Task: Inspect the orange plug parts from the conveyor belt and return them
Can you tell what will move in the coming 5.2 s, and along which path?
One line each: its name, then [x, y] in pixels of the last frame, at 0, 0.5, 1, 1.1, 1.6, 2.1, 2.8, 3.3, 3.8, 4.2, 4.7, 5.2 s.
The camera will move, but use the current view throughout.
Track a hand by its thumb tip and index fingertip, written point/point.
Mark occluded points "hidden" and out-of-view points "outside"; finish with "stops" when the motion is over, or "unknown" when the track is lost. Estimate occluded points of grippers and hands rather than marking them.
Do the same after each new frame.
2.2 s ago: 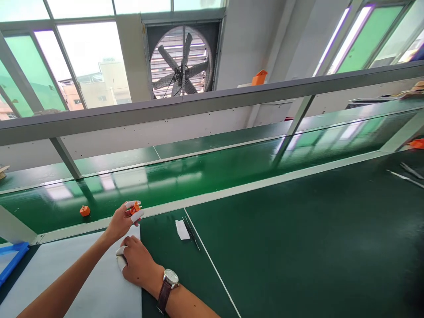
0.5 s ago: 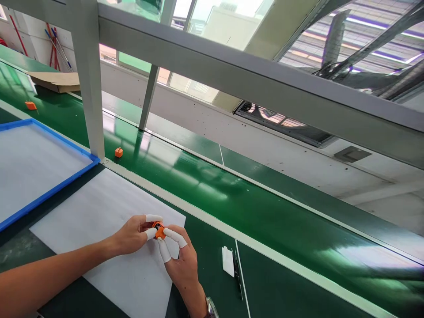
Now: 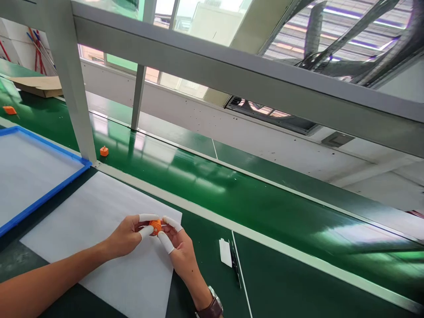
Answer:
left hand: [154, 228]/[162, 218] [154, 235]/[165, 224] [156, 225]/[162, 219] [156, 226]/[163, 219] [157, 232]/[167, 224] [158, 229]/[164, 223] [157, 232]/[165, 223] [160, 235]/[166, 225] [159, 230]/[164, 222] [157, 227]/[164, 220] stops
right hand: [160, 233]/[162, 218] [160, 233]/[161, 219] [170, 227]/[164, 218] [168, 228]/[163, 219] [159, 233]/[161, 218] [163, 230]/[161, 216] [161, 234]/[161, 217] [160, 234]/[161, 218] [167, 228]/[162, 219] [164, 235]/[162, 219] [166, 230]/[166, 221] [161, 236]/[160, 227]

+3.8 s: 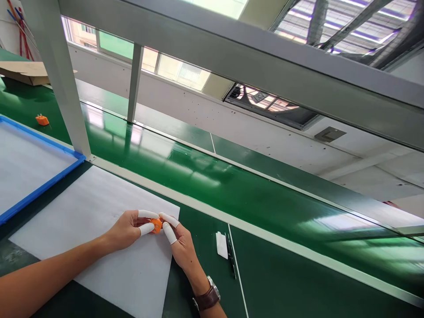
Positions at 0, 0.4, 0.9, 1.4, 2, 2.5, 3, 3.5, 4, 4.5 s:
right hand: [165, 224]/[160, 214] [161, 230]/[160, 215] [164, 225]/[164, 216] [159, 231]/[158, 223] [160, 230]/[156, 221] [156, 231]/[158, 215] [163, 224]/[161, 213] [160, 228]/[160, 214] [163, 225]/[162, 212] [162, 229]/[160, 217]

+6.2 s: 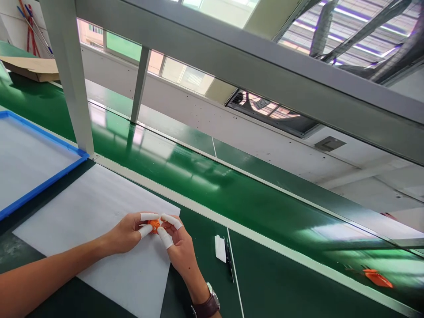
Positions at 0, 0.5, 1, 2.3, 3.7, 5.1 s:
orange plug part: [154, 225] [158, 229] [158, 230] [159, 229] [161, 223] [157, 163]
left hand: [154, 227]/[164, 219] [155, 229]/[165, 220] [156, 228]/[162, 222] [157, 227]/[163, 221] [150, 231]/[160, 225] [155, 161]/[152, 158]
right hand: [160, 230]/[159, 217] [159, 227]/[158, 214] [158, 228]/[158, 213] [163, 225]/[160, 211] [163, 225]/[166, 209] [157, 230]/[153, 217]

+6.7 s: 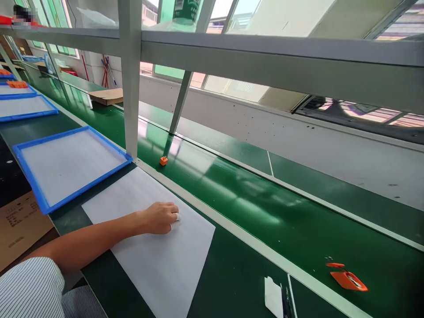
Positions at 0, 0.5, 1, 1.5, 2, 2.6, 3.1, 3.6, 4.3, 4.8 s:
left hand: [174, 221]/[176, 225] [180, 240]/[162, 257] [171, 293]/[153, 285] [166, 219]/[164, 212] [167, 205]/[165, 209] [170, 192]/[166, 176] [164, 202]/[161, 208] [161, 202]/[159, 208] [158, 208]/[169, 208] [208, 200]/[205, 192]

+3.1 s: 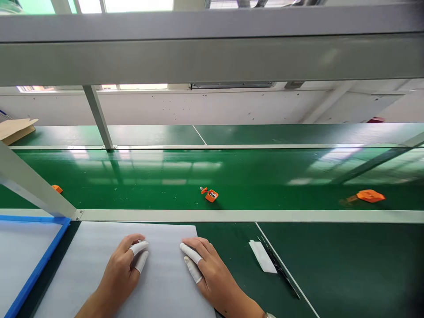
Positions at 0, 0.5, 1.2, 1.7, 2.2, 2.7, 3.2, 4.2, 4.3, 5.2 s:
orange plug part: [211, 195] [211, 195] [211, 195] [211, 195] [171, 230] outside outside [164, 313] stops
left hand: [136, 256]/[136, 269] [133, 260]/[134, 270] [133, 272]/[145, 260] [177, 213]/[170, 204] [181, 230]/[175, 216] [158, 317]/[175, 299] [167, 304]/[171, 295] [166, 306]/[169, 275] [164, 303]/[166, 275] [165, 296]/[170, 279]
right hand: [191, 258]/[179, 244] [190, 260]/[178, 250] [189, 263]/[179, 262] [188, 262]/[179, 259] [189, 263]/[179, 259] [171, 304]/[165, 288] [180, 316]/[172, 315] [175, 312]/[165, 300] [176, 316]/[168, 289] [184, 288]/[175, 268]

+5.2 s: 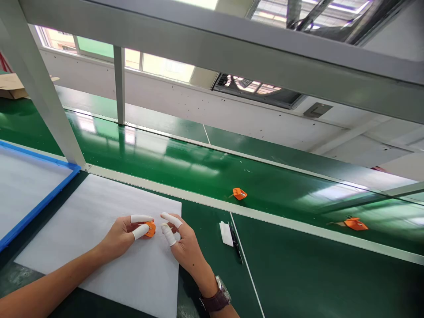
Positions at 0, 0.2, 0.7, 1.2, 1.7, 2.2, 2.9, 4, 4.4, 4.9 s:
orange plug part: [149, 230] [147, 230] [148, 225] [147, 163] [130, 159] stops
orange plug part: [239, 193] [239, 193] [239, 193] [239, 193] [239, 193] [221, 185] [180, 252] [141, 233] stops
left hand: [150, 226]/[155, 221] [148, 225]/[154, 219] [150, 232]/[149, 216] [151, 167]/[147, 161] [179, 188]/[178, 173] [209, 181]/[204, 175] [159, 228]/[163, 211] [151, 227]/[154, 223] [151, 227]/[156, 218] [150, 226]/[157, 219]
right hand: [164, 227]/[160, 215] [168, 218]/[163, 213] [167, 221]/[161, 214] [168, 223]/[163, 220] [168, 223]/[163, 219] [165, 224]/[162, 218] [166, 229]/[164, 216] [155, 238]/[155, 227] [158, 238]/[154, 228] [159, 239]/[151, 229]

